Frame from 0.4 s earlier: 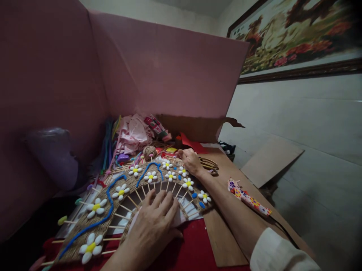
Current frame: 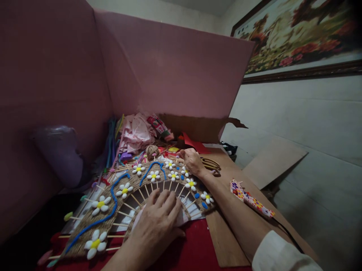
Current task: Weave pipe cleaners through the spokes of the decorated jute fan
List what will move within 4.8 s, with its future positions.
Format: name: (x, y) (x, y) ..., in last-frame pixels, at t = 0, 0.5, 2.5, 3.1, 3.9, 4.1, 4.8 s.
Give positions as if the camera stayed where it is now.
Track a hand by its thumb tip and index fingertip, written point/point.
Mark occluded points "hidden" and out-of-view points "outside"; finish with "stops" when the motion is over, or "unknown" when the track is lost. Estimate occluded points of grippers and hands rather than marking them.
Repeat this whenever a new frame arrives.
pink pipe cleaner: hidden hidden hidden (157, 136) (162, 125) (159, 119) (166, 106)
left hand: (183, 233)/(183, 202) (184, 233)/(183, 202) (185, 233)/(179, 205) (182, 227)/(181, 205) (183, 234)/(181, 206) (182, 229)/(181, 205) (179, 224)/(181, 205)

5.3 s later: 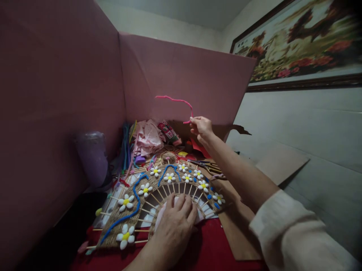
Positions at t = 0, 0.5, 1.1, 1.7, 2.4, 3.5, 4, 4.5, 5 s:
pink pipe cleaner: (180, 100) (187, 149) (201, 150) (216, 168) (205, 193) (236, 169) (234, 171) (223, 166) (238, 189)
left hand: (200, 225)/(198, 205) (198, 206)/(200, 198) (206, 180)/(200, 183) (220, 202)/(215, 204) (193, 174)/(188, 179) (204, 187)/(204, 187) (200, 182)/(197, 186) (195, 179)/(191, 181) (206, 186)/(203, 188)
right hand: (191, 118)/(192, 120) (207, 170)/(207, 173) (207, 176)/(206, 175) (217, 168)/(216, 176) (206, 193)/(214, 201) (212, 174)/(212, 179) (211, 181)/(210, 184) (213, 190)/(207, 198) (207, 190)/(202, 184)

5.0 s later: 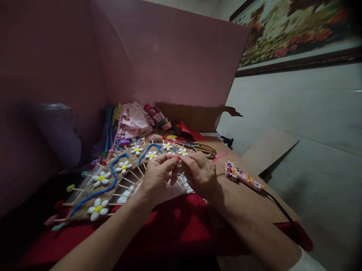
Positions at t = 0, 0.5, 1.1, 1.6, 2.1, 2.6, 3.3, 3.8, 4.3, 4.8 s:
pink pipe cleaner: (215, 159) (209, 143) (215, 152) (216, 150) (212, 157) (218, 149) (219, 157) (218, 151) (218, 154) (216, 144)
left hand: (181, 158)/(179, 161) (183, 162)/(179, 168) (181, 159)/(177, 162) (181, 166)/(177, 172) (181, 159)/(179, 164) (181, 160)/(180, 167) (182, 157)/(181, 164) (182, 159)/(179, 166) (179, 157)/(179, 159) (182, 162)/(180, 166)
right hand: (184, 164)/(179, 158) (185, 163)/(180, 164) (182, 163)/(179, 163) (183, 163)/(181, 167) (181, 162)/(180, 165) (186, 162)/(182, 163) (183, 164)/(180, 165) (186, 161)/(182, 162) stops

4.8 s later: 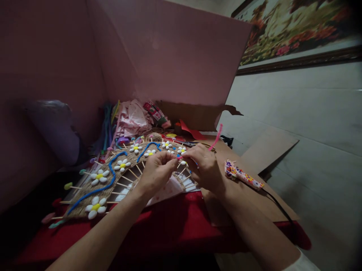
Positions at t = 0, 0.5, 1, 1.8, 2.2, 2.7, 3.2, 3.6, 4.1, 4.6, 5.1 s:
pink pipe cleaner: (215, 142) (218, 148) (215, 147) (214, 147) (215, 152) (208, 145) (216, 151) (217, 150) (212, 153) (218, 149) (216, 150)
right hand: (184, 159)/(181, 161) (186, 160)/(182, 162) (184, 161)/(181, 162) (186, 159)/(182, 160) (182, 163)/(178, 165) (187, 158)/(182, 159) (183, 163)/(180, 165) (186, 160)/(181, 161) (181, 166)/(177, 169) (185, 162)/(182, 163) (184, 162)/(181, 163)

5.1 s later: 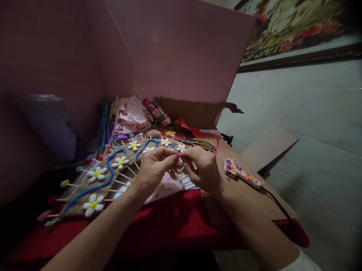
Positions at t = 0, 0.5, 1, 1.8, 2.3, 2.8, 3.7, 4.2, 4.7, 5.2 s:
pink pipe cleaner: (217, 148) (209, 148) (205, 142) (212, 149) (180, 158) (179, 156) (179, 162) (177, 158) (177, 158) (180, 155)
left hand: (182, 155)/(179, 157) (179, 154)/(177, 155) (186, 158)/(183, 159) (180, 155)/(176, 155) (183, 158)/(179, 163) (181, 157)/(176, 159) (180, 162)/(180, 166) (182, 155)/(177, 161) (183, 156)/(179, 157) (184, 157)/(182, 160)
right hand: (183, 159)/(181, 161) (180, 161)/(177, 162) (183, 159)/(181, 163) (181, 160)/(179, 161) (185, 159)/(181, 161) (185, 157)/(181, 157) (180, 165)/(181, 168) (180, 163)/(176, 165) (179, 163)/(179, 168) (182, 161)/(181, 166)

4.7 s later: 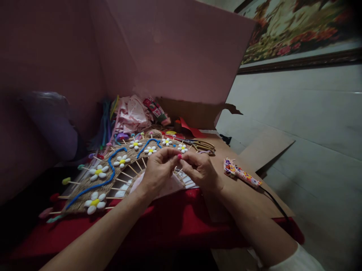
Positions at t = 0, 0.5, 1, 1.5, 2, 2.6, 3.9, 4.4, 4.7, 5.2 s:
pink pipe cleaner: (179, 157) (181, 155) (181, 155) (179, 157) (182, 156) (179, 153) (180, 157) (185, 148) (179, 152) (181, 159)
left hand: (185, 155)/(181, 156) (186, 156)/(184, 158) (182, 157)/(182, 160) (176, 161)/(180, 163) (180, 160)/(181, 165) (180, 154)/(180, 157) (177, 160)/(180, 161) (176, 155)/(179, 158) (179, 154)/(180, 159) (181, 161)/(181, 169)
right hand: (181, 162)/(180, 167) (184, 160)/(182, 165) (183, 160)/(183, 164) (183, 161)/(182, 167) (185, 161)/(184, 166) (182, 156)/(180, 162) (186, 160)/(183, 159) (198, 146)/(190, 139) (188, 152)/(184, 152) (187, 155)/(184, 156)

